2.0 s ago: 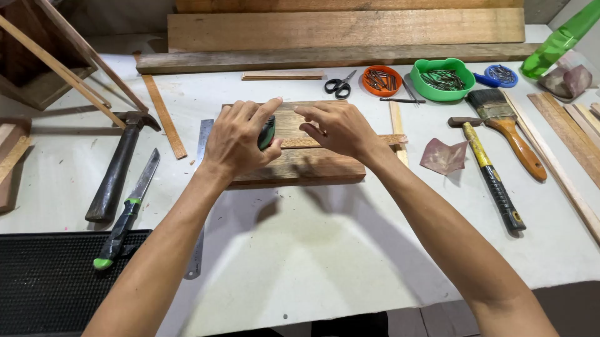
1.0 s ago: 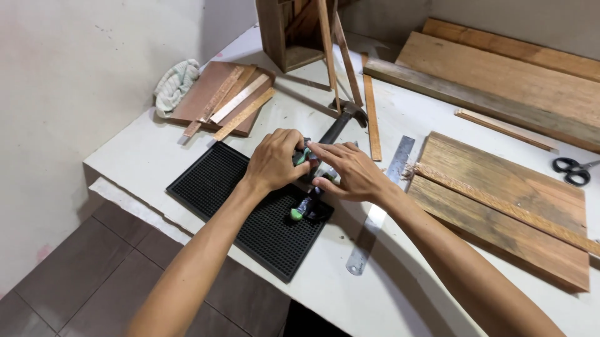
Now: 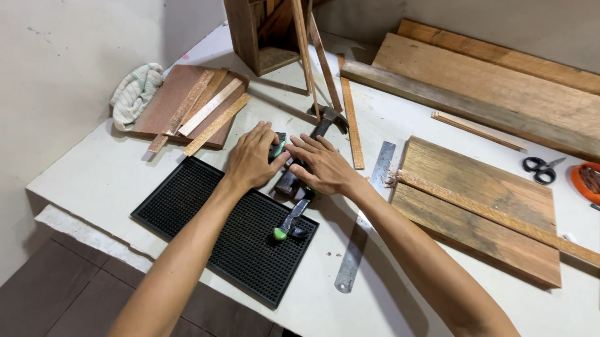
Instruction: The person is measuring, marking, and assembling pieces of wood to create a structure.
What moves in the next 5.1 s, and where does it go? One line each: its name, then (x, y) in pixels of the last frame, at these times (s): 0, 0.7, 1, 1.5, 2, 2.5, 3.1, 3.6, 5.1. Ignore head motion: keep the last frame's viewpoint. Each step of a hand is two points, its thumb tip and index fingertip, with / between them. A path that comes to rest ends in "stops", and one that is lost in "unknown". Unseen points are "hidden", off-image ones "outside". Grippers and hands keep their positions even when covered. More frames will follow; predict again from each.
steel ruler: (365, 218) (365, 218) (370, 211) (372, 210) (418, 194) (447, 195) (442, 194) (436, 202) (424, 195)
small white chalk piece: (568, 237) (568, 237) (568, 237) (568, 237) (568, 237) (568, 237) (568, 237) (568, 237) (573, 216)
left hand: (288, 155)/(274, 141) (368, 198)/(355, 183) (367, 199)/(360, 194) (374, 198)/(362, 203) (421, 184)/(411, 186) (451, 186)/(441, 189) (447, 188)/(437, 188) (444, 198)/(452, 177) (556, 211)/(560, 205)
right hand: (291, 168)/(286, 143) (381, 209)/(383, 200) (380, 234)/(378, 217) (378, 239)/(377, 216) (437, 213)/(439, 191) (459, 204)/(462, 189) (458, 207)/(454, 186) (455, 209)/(453, 189) (575, 219)/(577, 214)

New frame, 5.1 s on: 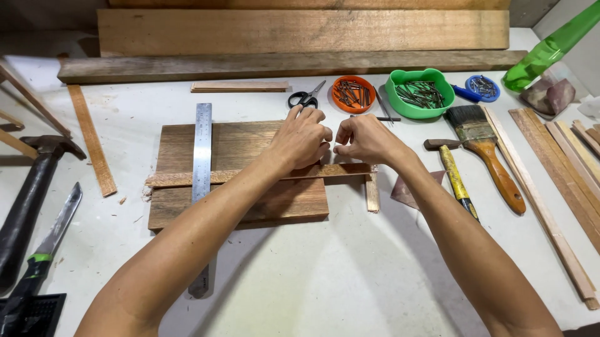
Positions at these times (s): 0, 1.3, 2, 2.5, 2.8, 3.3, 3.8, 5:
steel ruler: (201, 192) (222, 195) (220, 196) (219, 199) (220, 198) (226, 190) (247, 177) (282, 185)
small white chalk piece: (335, 150) (235, 165) (231, 174) (229, 169) (230, 173) (241, 151) (299, 148) (292, 167)
left hand: (325, 149)/(328, 142) (234, 211)/(223, 152) (230, 216)/(220, 156) (231, 216)/(220, 157) (230, 217)/(220, 158) (229, 170)/(224, 145) (244, 147)/(245, 142) (280, 153)/(277, 154)
right hand: (340, 151)/(343, 143) (235, 166)/(236, 160) (232, 174)/(228, 169) (229, 170)/(227, 165) (232, 174)/(232, 169) (239, 154)/(242, 153) (301, 152)/(301, 145) (296, 167)/(294, 164)

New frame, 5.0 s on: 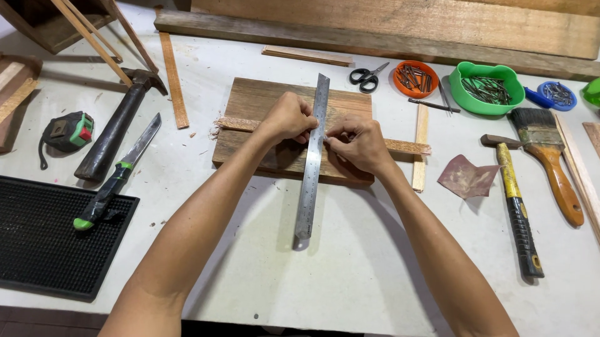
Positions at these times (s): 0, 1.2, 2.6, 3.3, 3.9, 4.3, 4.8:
steel ruler: (313, 155) (284, 145) (271, 152) (261, 150) (262, 153) stops
long speckled brown wood strip: (323, 136) (293, 125) (221, 118) (219, 115) stops
small white chalk piece: (326, 139) hidden (319, 146) (281, 115) (277, 128) hidden hidden
left hand: (317, 123)/(314, 124) (281, 111)/(282, 110) (267, 119)/(267, 104) (260, 116)/(259, 107) stops
right hand: (330, 139)/(328, 136) (312, 132)/(307, 121) (313, 150)/(315, 144) (277, 117)/(279, 114) (276, 129)/(273, 124) (280, 123)/(281, 118) (277, 121)/(277, 117)

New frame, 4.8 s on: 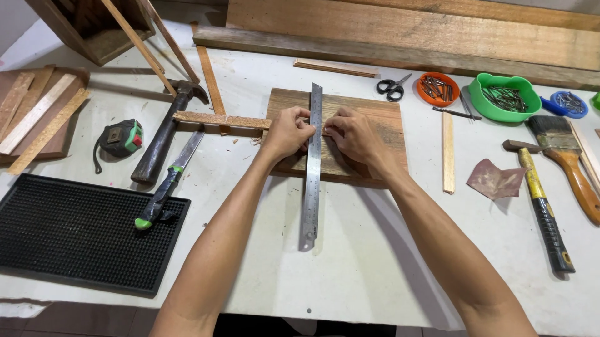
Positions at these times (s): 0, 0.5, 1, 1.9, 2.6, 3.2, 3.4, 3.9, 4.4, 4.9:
steel ruler: (313, 165) (312, 162) (281, 161) (127, 197) (140, 189) stops
long speckled brown wood strip: (272, 124) (272, 124) (272, 124) (272, 124) (283, 127) (284, 128) (288, 114) (371, 111) (530, 145) outside
left hand: (313, 130)/(310, 116) (311, 131)/(308, 116) (281, 126)/(282, 113) (130, 153)/(129, 142) (236, 142)/(232, 131) (251, 120)/(257, 120) (265, 119)/(263, 110) (334, 114)/(336, 101) (481, 136)/(497, 120) (572, 180)/(577, 169)
right hand: (326, 131)/(325, 128) (327, 149)/(325, 142) (301, 147)/(294, 129) (139, 182)/(137, 152) (246, 146)/(246, 126) (295, 132)/(299, 123) (307, 122)/(311, 114) (385, 124)/(396, 104) (536, 165)/(560, 147) outside

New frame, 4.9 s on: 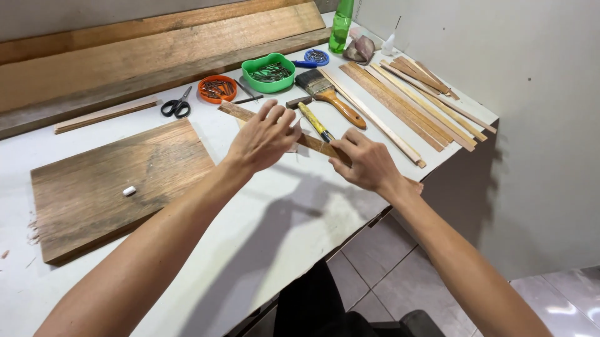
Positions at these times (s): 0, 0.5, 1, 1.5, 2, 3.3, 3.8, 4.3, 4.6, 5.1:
long speckled brown wood strip: (317, 145) (370, 105) (376, 103) (371, 103) (372, 104) (364, 114) stops
small white chalk piece: (129, 191) (129, 191) hidden hidden hidden hidden (146, 187) (75, 217) outside hidden
left hand: (289, 136)/(288, 128) (353, 90)/(354, 90) (356, 84)/(356, 89) (349, 82)/(351, 91) (364, 97)/(352, 92) (178, 181)/(167, 181) (132, 188)/(134, 196) (81, 214)/(77, 218) outside outside
right hand: (332, 162)/(335, 147) (379, 127)/(383, 115) (380, 116)/(385, 116) (373, 117)/(378, 116) (372, 117)/(376, 117) (204, 173)/(204, 164) (159, 196)/(159, 187) (92, 229)/(91, 214) outside outside

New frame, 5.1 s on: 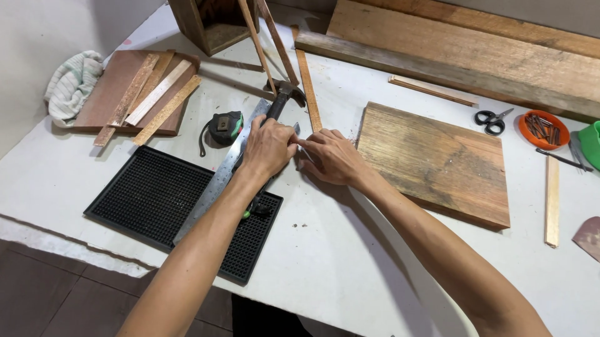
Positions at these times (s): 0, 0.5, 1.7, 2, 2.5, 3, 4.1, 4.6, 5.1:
left hand: (295, 144)/(294, 144) (300, 150)/(295, 148) (488, 206)/(499, 183) (596, 268)/outside outside outside outside outside outside
right hand: (303, 164)/(297, 139) (305, 161)/(303, 150) (521, 235)/(530, 213) outside outside outside outside outside outside

